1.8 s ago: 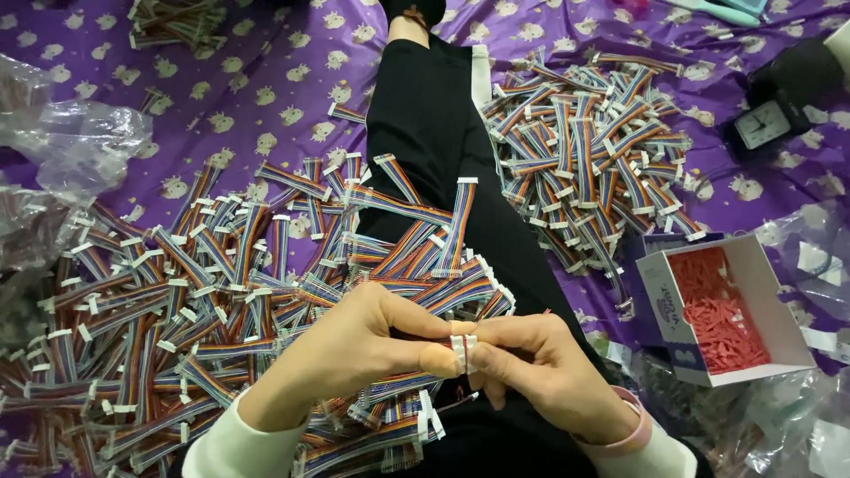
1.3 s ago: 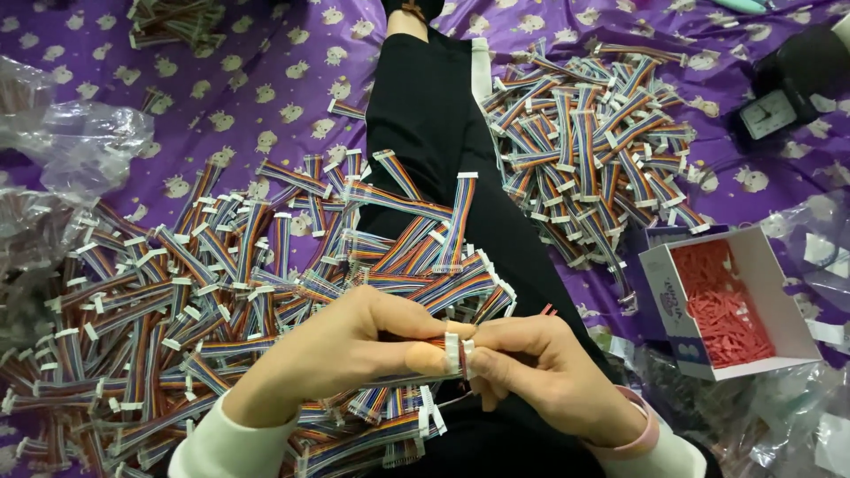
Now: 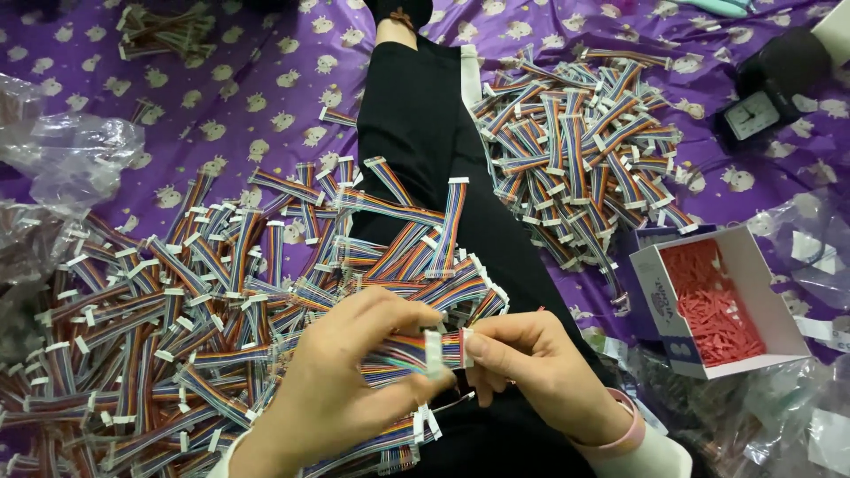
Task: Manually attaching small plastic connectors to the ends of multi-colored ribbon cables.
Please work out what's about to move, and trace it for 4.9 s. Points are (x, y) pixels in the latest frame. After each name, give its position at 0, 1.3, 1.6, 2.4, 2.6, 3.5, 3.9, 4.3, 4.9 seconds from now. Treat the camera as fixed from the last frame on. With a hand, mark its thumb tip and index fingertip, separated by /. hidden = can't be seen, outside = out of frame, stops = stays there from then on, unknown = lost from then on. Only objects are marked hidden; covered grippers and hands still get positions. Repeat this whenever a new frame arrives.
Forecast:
rainbow ribbon cable with thick white connector: (396, 353) (411, 392) (405, 389) (411, 367) (409, 350) (449, 286) (520, 309) (506, 313) (452, 318)
rainbow ribbon cable: (449, 348) (433, 361) (432, 358) (453, 361) (451, 350) (712, 166) stops
rainbow ribbon cable: (450, 226) (450, 226) (450, 226) (450, 226) (450, 226) (507, 281) (639, 344) (640, 250) (473, 304)
left hand: (436, 383)/(436, 327) (439, 377)/(450, 344) (442, 376)/(448, 338) (445, 373)/(456, 342) (439, 352)/(454, 332) (456, 296)/(460, 287) (507, 310)/(516, 304) (527, 316)/(519, 316) (465, 332)/(500, 276)
right hand: (475, 345)/(457, 364) (468, 351)/(458, 379) (463, 351)/(455, 387) (466, 363)/(451, 372) (473, 348)/(455, 356) (539, 250)/(531, 224) (718, 239)/(679, 223) (741, 247)/(698, 241) (513, 302)/(502, 299)

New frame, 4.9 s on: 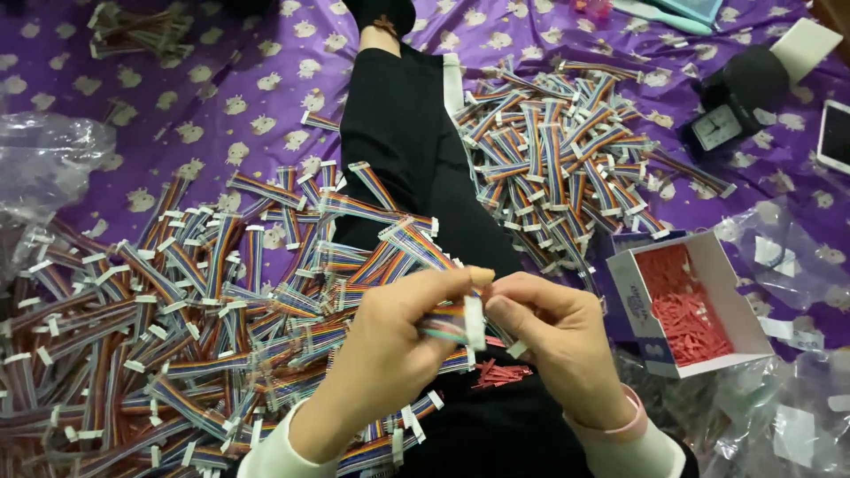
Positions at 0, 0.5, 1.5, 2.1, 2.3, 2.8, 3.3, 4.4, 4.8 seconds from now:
rainbow ribbon cable with thick white connector: (438, 323) (420, 368) (427, 395) (436, 404) (423, 403) (405, 383) (402, 382) (397, 401) (400, 398)
rainbow ribbon cable: (458, 308) (443, 343) (367, 323) (388, 328) (444, 347) (436, 348) (431, 352) (420, 361) (422, 359)
left hand: (451, 336)/(484, 281) (434, 388)/(457, 334) (436, 353)/(451, 315) (437, 360)/(447, 319) (439, 362)/(457, 341) (437, 365)/(453, 321) (418, 375)/(451, 320) (406, 380)/(437, 338) (392, 393)/(438, 339)
right hand: (496, 306)/(485, 304) (473, 351)/(481, 292) (471, 350)/(463, 361) (470, 357)/(460, 367) (475, 354)/(458, 359) (465, 352)/(446, 358) (457, 352)/(441, 364) (448, 366)/(432, 372) (453, 359)/(437, 379)

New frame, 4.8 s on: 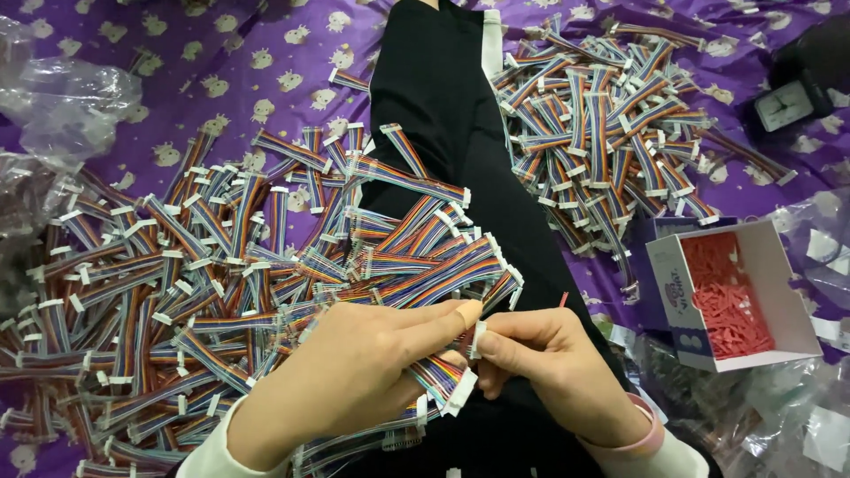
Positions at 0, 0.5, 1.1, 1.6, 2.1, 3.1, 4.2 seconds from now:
rainbow ribbon cable with thick white connector: (432, 376) (430, 379) (430, 366) (421, 343) (386, 279) (499, 274) (468, 286)
rainbow ribbon cable: (457, 339) (455, 342) (455, 338) (460, 339) (483, 296) hidden hidden
rainbow ribbon cable: (410, 182) (410, 182) (410, 182) (410, 182) (410, 182) (545, 194) (452, 254)
left hand: (422, 369)/(476, 318) (429, 363)/(472, 327) (441, 369)/(471, 308) (456, 350)/(465, 323) (420, 294)/(433, 268) (544, 279)/(550, 272) (488, 320)/(541, 259)
right hand: (486, 339)/(468, 357) (479, 346)/(462, 357) (480, 343)/(464, 355) (474, 347)/(457, 349) (560, 302)/(534, 297) (629, 212)/(620, 202) (540, 280)/(528, 265)

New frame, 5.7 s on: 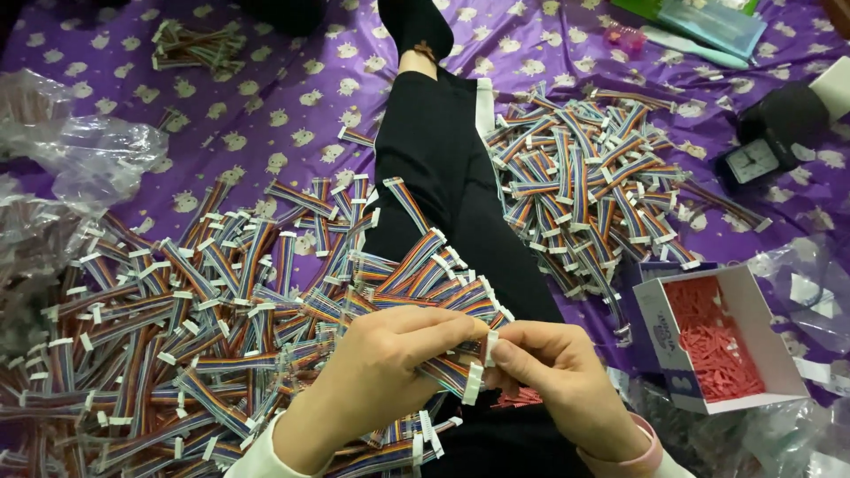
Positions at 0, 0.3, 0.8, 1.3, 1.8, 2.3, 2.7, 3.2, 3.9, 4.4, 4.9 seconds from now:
rainbow ribbon cable with thick white connector: (441, 373) (437, 381) (441, 390) (437, 381) (431, 381) (433, 381) (435, 374) (439, 375) (422, 360) (375, 316) (369, 276)
left hand: (439, 371)/(485, 338) (448, 371)/(480, 331) (453, 373)/(488, 334) (448, 377)/(487, 326) (444, 368)/(481, 325) (438, 381)/(487, 325) (434, 378)/(481, 335) (450, 381)/(485, 327) (461, 368)/(466, 347) (402, 329)/(419, 311) (404, 272)/(403, 259)
right hand: (498, 349)/(480, 360) (493, 351)/(477, 364) (505, 349)/(492, 368) (497, 353)/(479, 368) (495, 351)/(477, 367) (495, 357)/(476, 365) (490, 359)/(473, 374) (490, 355)/(476, 375) (475, 367)/(457, 366) (515, 345)/(497, 359) (575, 263)/(557, 254)

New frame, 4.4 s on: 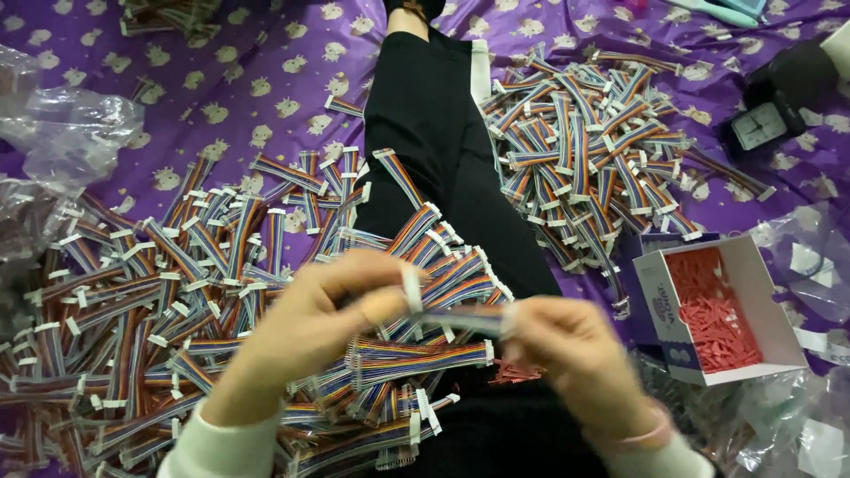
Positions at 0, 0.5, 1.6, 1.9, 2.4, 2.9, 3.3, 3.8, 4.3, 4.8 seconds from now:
rainbow ribbon cable with thick white connector: (372, 292) (366, 251) (480, 340) (469, 310) (457, 339) (422, 337) (427, 349) (430, 365) (417, 367) (419, 359)
rainbow ribbon cable: (406, 236) (403, 238) (506, 229) (455, 258) (464, 308) (453, 319) (456, 324) (455, 331) stops
left hand: (401, 305)/(419, 287) (403, 246)/(402, 233) (525, 346)/(526, 337) (474, 329)/(523, 278) (454, 350)/(502, 296) (459, 347)/(474, 300) (451, 350)/(478, 304) (460, 342)/(471, 310) (448, 362)/(475, 314) (440, 356)/(466, 310)
right hand: (519, 322)/(500, 336) (582, 237)/(563, 227) (565, 253)/(558, 225) (536, 280)/(532, 254) (499, 307)/(480, 302) (488, 325)/(471, 328) (489, 325)/(470, 327) (486, 330)/(468, 332) (488, 331)/(472, 345) (485, 331)/(469, 344)

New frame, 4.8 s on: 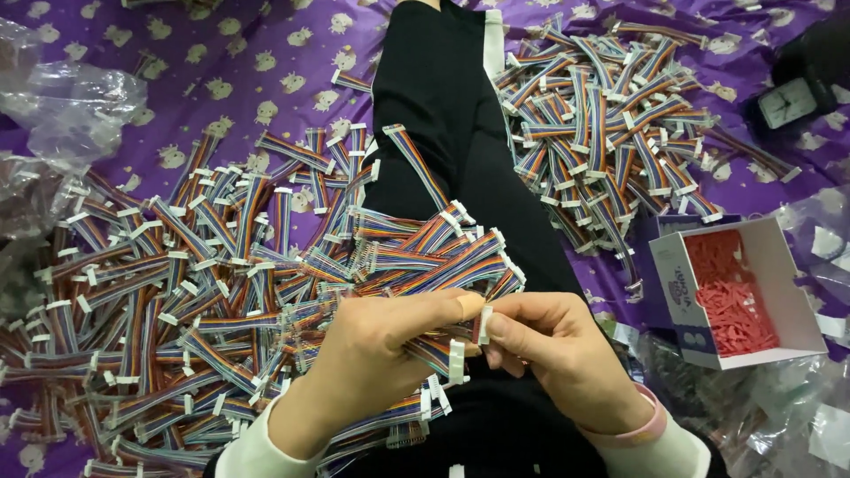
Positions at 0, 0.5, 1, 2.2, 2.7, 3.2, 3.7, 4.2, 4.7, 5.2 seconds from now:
rainbow ribbon cable with thick white connector: (425, 352) (426, 343) (430, 349) (416, 328) (421, 348) (420, 350) (424, 350) (430, 347) (425, 337) (410, 288)
left hand: (447, 348)/(474, 302) (448, 356)/(483, 298) (465, 373)/(484, 287) (453, 324)/(464, 310) (436, 357)/(466, 315) (426, 361)/(468, 317) (451, 353)/(473, 314) (449, 353)/(476, 305) (460, 343)/(474, 314) (444, 298)/(466, 272)
right hand: (494, 322)/(477, 335) (494, 325)/(473, 333) (496, 317)/(481, 328) (482, 328)/(462, 334) (480, 336)/(462, 343) (479, 335)/(465, 348) (484, 335)/(467, 350) (488, 327)/(474, 342) (485, 339)/(467, 344) (513, 322)/(495, 322)

